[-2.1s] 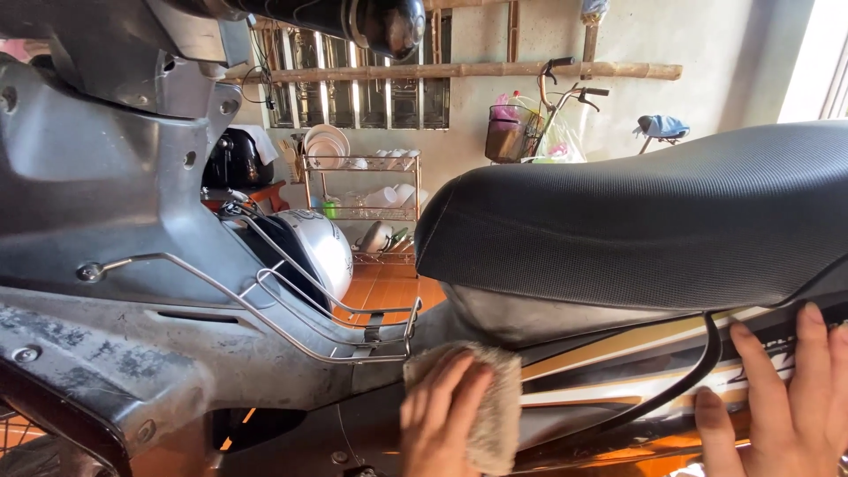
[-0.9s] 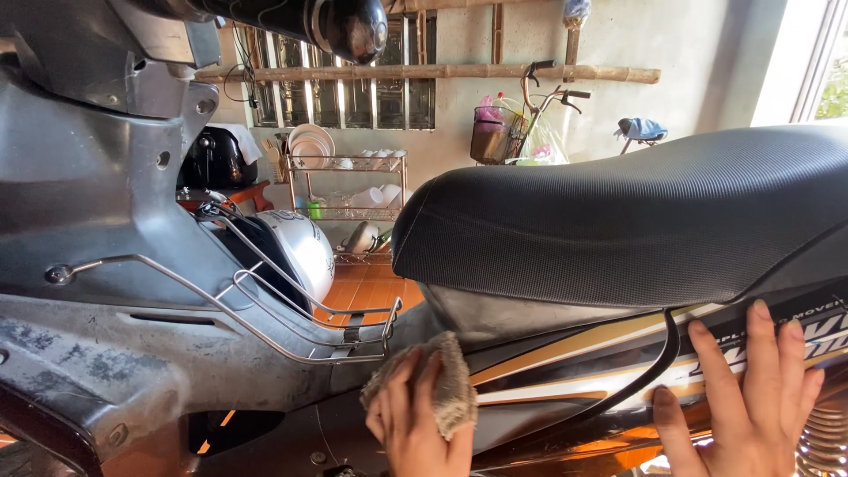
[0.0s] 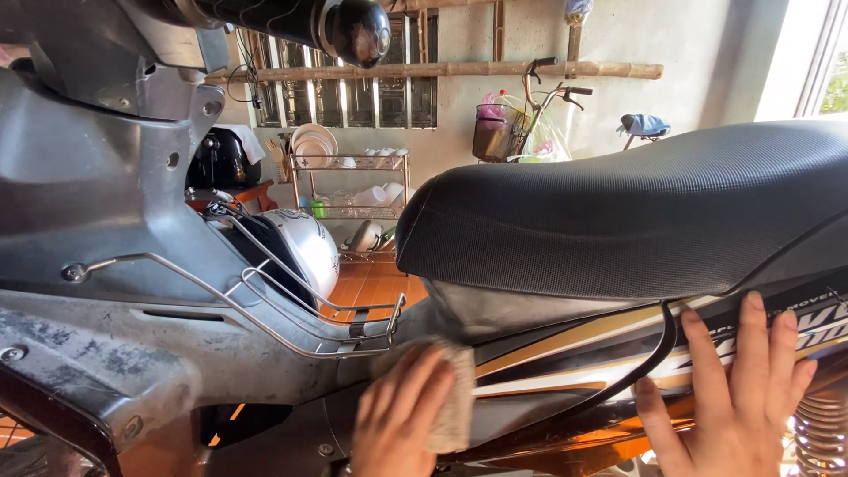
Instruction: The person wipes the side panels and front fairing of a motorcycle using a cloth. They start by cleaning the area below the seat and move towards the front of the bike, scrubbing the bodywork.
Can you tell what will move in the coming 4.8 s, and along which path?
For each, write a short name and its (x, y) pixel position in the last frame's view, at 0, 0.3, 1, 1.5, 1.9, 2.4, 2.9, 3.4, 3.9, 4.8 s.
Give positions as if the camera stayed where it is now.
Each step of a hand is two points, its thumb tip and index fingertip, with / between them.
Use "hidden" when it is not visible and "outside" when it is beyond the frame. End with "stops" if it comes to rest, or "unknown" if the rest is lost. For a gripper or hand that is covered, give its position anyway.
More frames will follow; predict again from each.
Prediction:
beige cleaning cloth: (429, 394) (392, 398) (460, 387) (470, 386) (473, 377) (400, 408) (396, 416) (410, 408) (444, 403) (477, 396)
left hand: (434, 427)/(445, 367) (438, 407)/(408, 364) (501, 403)/(480, 343) (489, 402)/(499, 350) (527, 424)/(491, 335) (449, 434)/(415, 372) (427, 455)/(421, 382) (438, 445)/(434, 377) (476, 442)/(473, 368) (519, 437)/(492, 351)
right hand: (643, 384)/(687, 320) (644, 384)/(684, 319) (641, 385)/(684, 321) (641, 385)/(683, 322) (642, 384)/(682, 321) (641, 385)/(683, 321) (631, 398)/(683, 320) (598, 448)/(666, 321) (603, 450)/(669, 322) (595, 437)/(674, 326)

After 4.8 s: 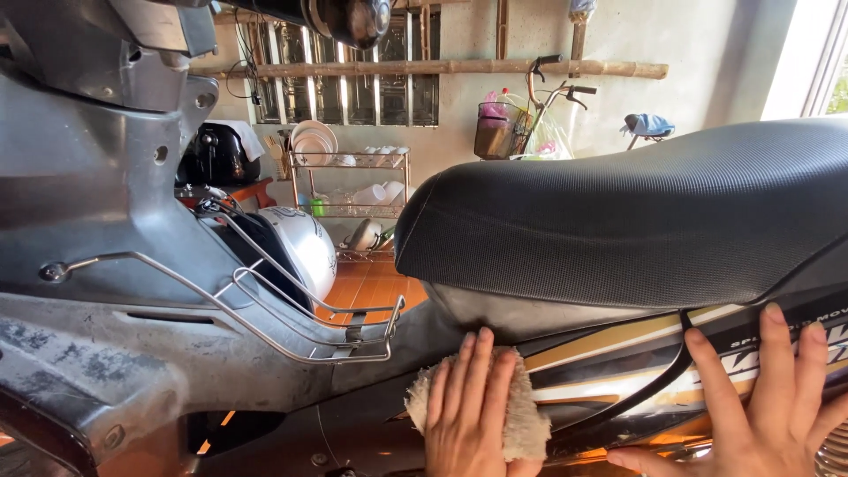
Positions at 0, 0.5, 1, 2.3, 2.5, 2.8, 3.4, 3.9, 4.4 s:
beige cleaning cloth: (481, 404) (446, 374) (430, 321) (554, 366) (514, 376) (468, 389) (471, 380) (491, 397) (455, 405)
left hand: (525, 448)/(497, 357) (446, 371)/(442, 337) (492, 348)/(426, 313) (611, 409)/(552, 374) (497, 412)/(506, 365) (485, 447)/(468, 389) (528, 414)/(465, 338) (544, 429)/(519, 357) (493, 424)/(480, 365)

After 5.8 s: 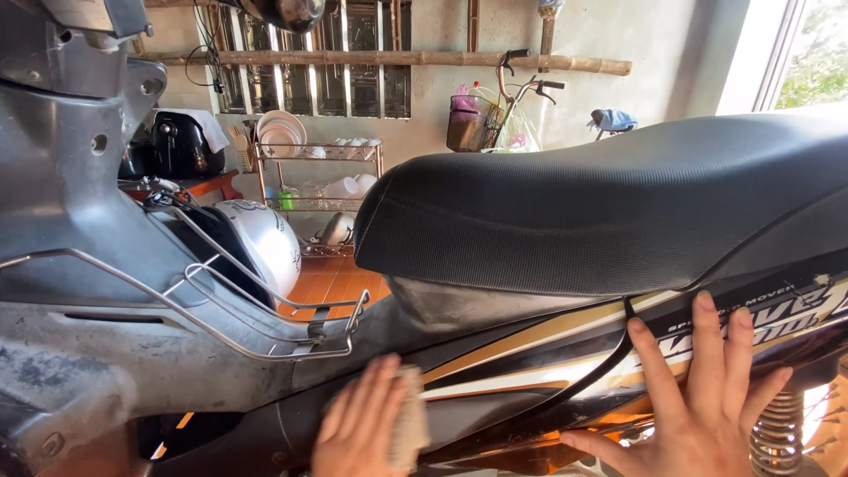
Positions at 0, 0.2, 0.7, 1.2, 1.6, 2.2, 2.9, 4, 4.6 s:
beige cleaning cloth: (392, 416) (361, 406) (322, 420) (465, 387) (485, 390) (541, 369) (519, 389) (361, 416) (494, 400)
left hand: (419, 439)/(406, 377) (387, 408)/(380, 367) (357, 430)/(332, 380) (476, 413)/(500, 353) (548, 416)/(528, 358) (573, 387)/(569, 350) (547, 398)/(542, 372) (394, 408)/(374, 375) (506, 414)/(506, 370)
right hand: (565, 446)/(633, 322) (566, 445)/(632, 321) (565, 450)/(633, 324) (561, 443)/(634, 325) (569, 440)/(637, 326) (569, 429)/(641, 328) (566, 440)/(637, 327) stops

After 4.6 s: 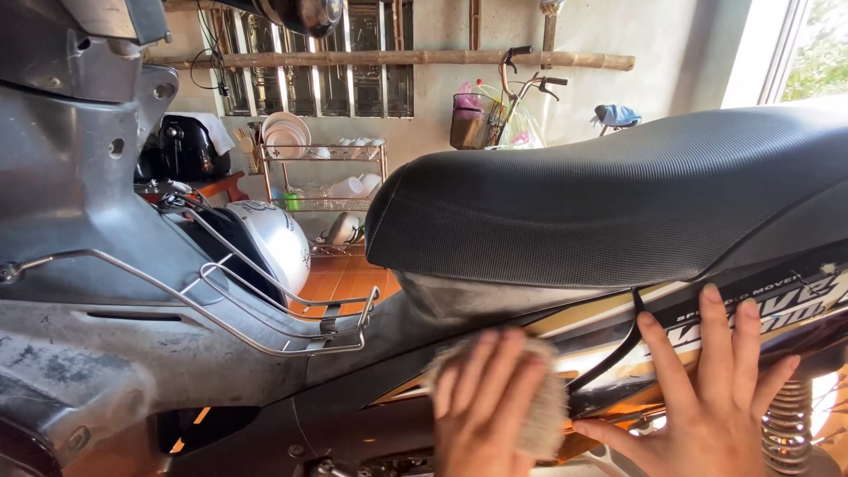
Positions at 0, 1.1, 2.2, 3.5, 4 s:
beige cleaning cloth: (506, 391) (421, 380) (434, 349) (461, 399) (459, 396)
left hand: (519, 404)/(518, 360) (434, 367)/(413, 341) (460, 360)/(430, 314) (480, 426)/(478, 368) (467, 428)/(478, 369)

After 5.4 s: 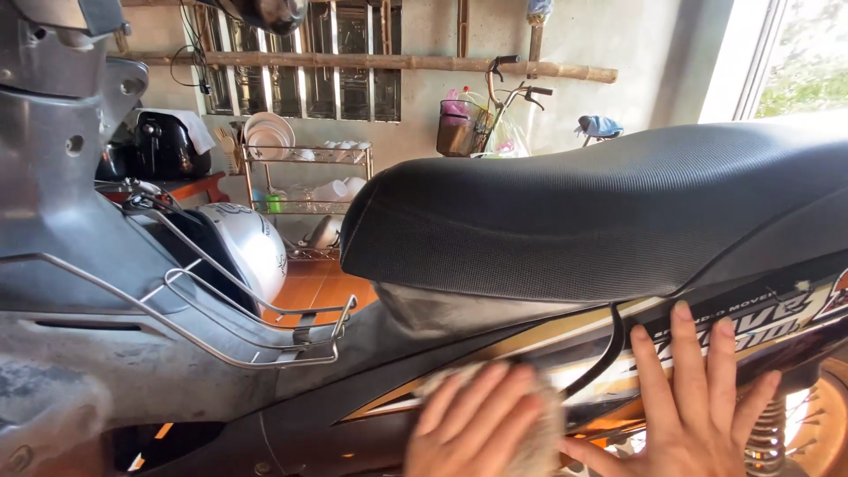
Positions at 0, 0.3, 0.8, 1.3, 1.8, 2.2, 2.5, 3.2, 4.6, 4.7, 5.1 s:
beige cleaning cloth: (501, 415) (578, 399) (506, 419) (410, 414) (332, 435) (381, 435) (443, 416) (225, 420) (303, 432) (272, 443) (173, 441)
left hand: (525, 428)/(539, 397) (613, 414)/(638, 375) (528, 429)/(536, 383) (426, 419)/(435, 390) (329, 448)/(363, 405) (397, 441)/(413, 414) (420, 436)/(461, 393) (213, 421)/(203, 381) (315, 471)/(331, 408) outside/(295, 416) (162, 406)/(181, 431)
right hand: (563, 439)/(637, 329) (603, 425)/(649, 331) (574, 439)/(651, 331) (562, 443)/(654, 328) (511, 450)/(536, 340) (506, 450)/(532, 342) (515, 454)/(534, 341) (422, 453)/(431, 378) (407, 450)/(407, 381) (398, 451)/(409, 381) (304, 473)/(306, 395)

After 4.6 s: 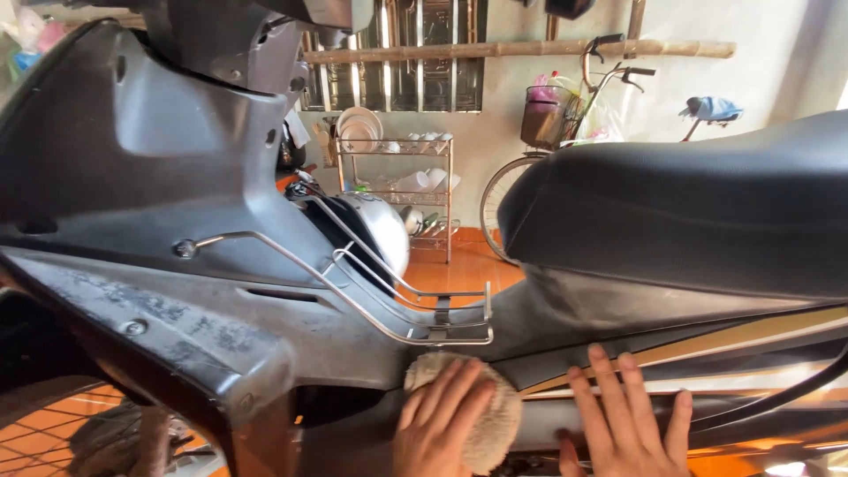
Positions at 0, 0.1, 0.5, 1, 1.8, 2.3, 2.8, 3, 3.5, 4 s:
beige cleaning cloth: (466, 408) (433, 415) (365, 403) (275, 368) (136, 326) (170, 349) (157, 347) (159, 361) (175, 359) (166, 373)
left hand: (478, 445)/(494, 388) (423, 456)/(455, 392) (358, 371)/(367, 395) (252, 323)/(251, 369) (170, 344)/(159, 308) (211, 394)/(218, 347) (189, 410)/(196, 338) (138, 347)/(154, 321) (141, 354)/(158, 318) (133, 353)/(153, 316)
right hand: (573, 436)/(574, 368) (561, 436)/(575, 368) (474, 446)/(479, 372) (407, 390)/(420, 325) (371, 362)/(391, 316) (249, 360)/(259, 309) (202, 411)/(183, 368) (212, 408)/(194, 381) (198, 420)/(211, 370) (188, 425)/(203, 388)

